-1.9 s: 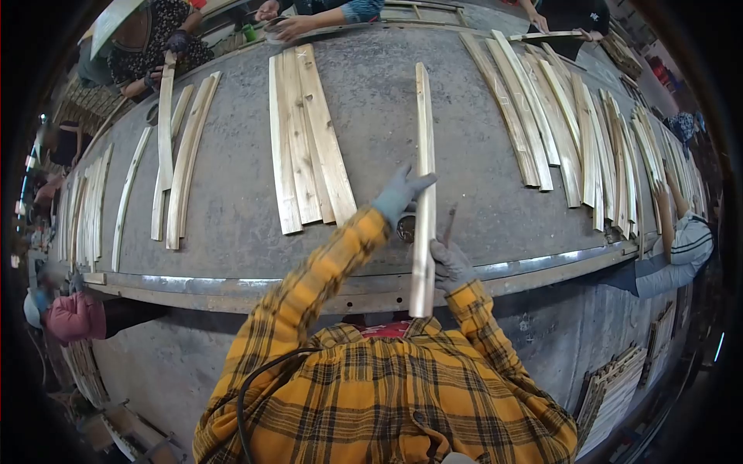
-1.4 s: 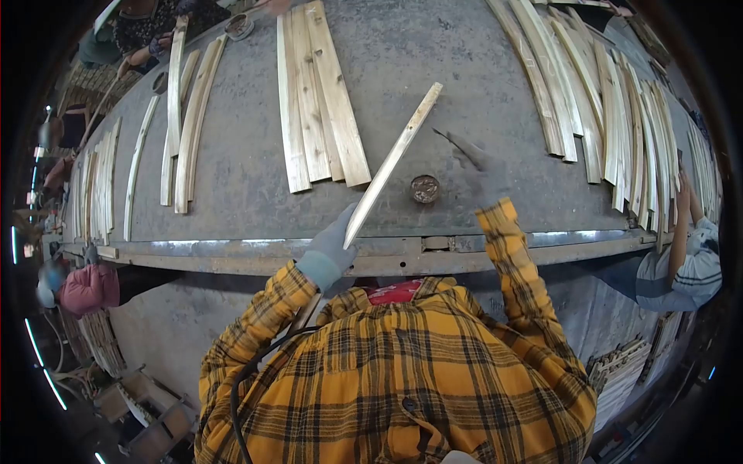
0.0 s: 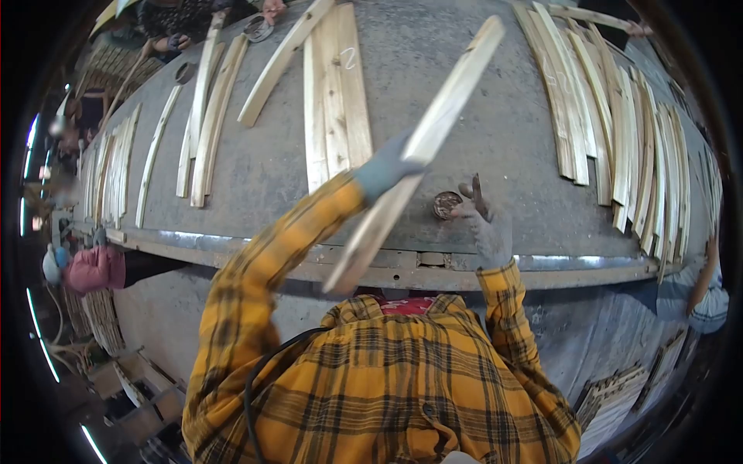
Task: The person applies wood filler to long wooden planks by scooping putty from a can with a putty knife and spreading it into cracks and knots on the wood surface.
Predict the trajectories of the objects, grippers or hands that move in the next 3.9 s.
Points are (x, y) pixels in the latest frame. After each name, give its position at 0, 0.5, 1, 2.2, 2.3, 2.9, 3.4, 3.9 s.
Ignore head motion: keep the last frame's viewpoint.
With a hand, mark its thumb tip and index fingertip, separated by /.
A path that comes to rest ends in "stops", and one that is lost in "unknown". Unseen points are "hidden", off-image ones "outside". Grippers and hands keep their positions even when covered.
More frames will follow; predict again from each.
pale wooden plank with a dark knot: (420, 148) (532, 96) stops
wooden plank with a chalk 2 mark: (354, 88) (354, 88) (354, 88) (312, 119) (309, 123) (273, 170) (284, 160) (268, 181)
putty knife: (478, 195) (588, 172) (364, 172) (315, 228) (317, 227) (320, 218) (328, 221) (330, 199)
left hand: (430, 169)/(424, 133) (387, 136)/(379, 119) (350, 172)/(341, 153) (307, 204)/(319, 195) (301, 208)/(311, 197) (267, 253)/(266, 230) (273, 252)/(254, 225) (248, 267)/(260, 264)
right hand: (460, 204)/(465, 185) (556, 170)/(573, 154) (358, 192)/(382, 150) (301, 244)/(322, 209) (305, 244)/(324, 208) (308, 229)/(318, 199) (315, 231)/(332, 205) (317, 206)/(320, 191)

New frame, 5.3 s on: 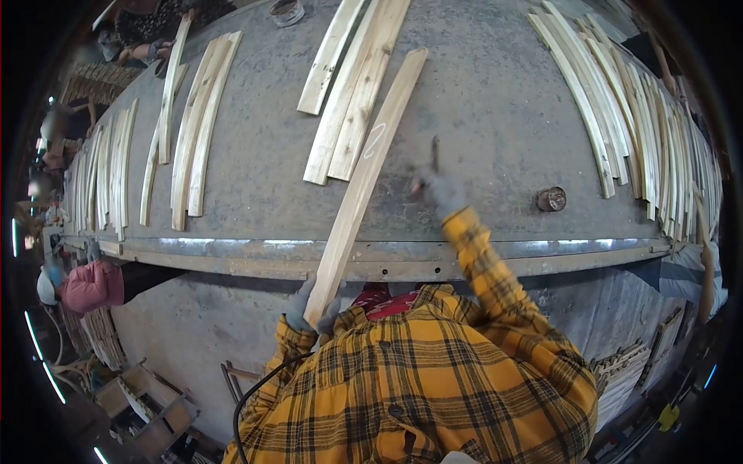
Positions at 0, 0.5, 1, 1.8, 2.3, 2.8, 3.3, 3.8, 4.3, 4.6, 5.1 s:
wooden plank with a chalk 2 mark: (363, 180) (409, 158) (378, 186) (404, 109) (446, 118) (436, 100) (432, 101) (431, 99) (424, 101) (427, 100) (433, 68)
putty knife: (435, 157) (415, 191) (441, 178) (496, 232) (465, 154) (431, 212) (440, 221) (412, 227) (404, 229) (408, 223) (584, 202)
left hand: (310, 274)/(342, 284) (354, 251)/(384, 270) (310, 288)/(336, 305) (172, 82)/(232, 59) (432, 195)/(448, 207) (415, 141)/(431, 158) (411, 138)/(429, 158) (408, 143)/(420, 161) (400, 142)/(417, 161) (405, 150)/(414, 165) (468, 137)/(431, 100)
right hand: (415, 162)/(414, 152) (396, 200)/(401, 189) (428, 175)/(429, 172) (471, 254)/(480, 211) (440, 165)/(439, 171) (440, 231)/(439, 209) (445, 237)/(437, 216) (434, 247)/(425, 224) (420, 245)/(411, 223) (419, 242)/(417, 218) (549, 207)/(588, 188)

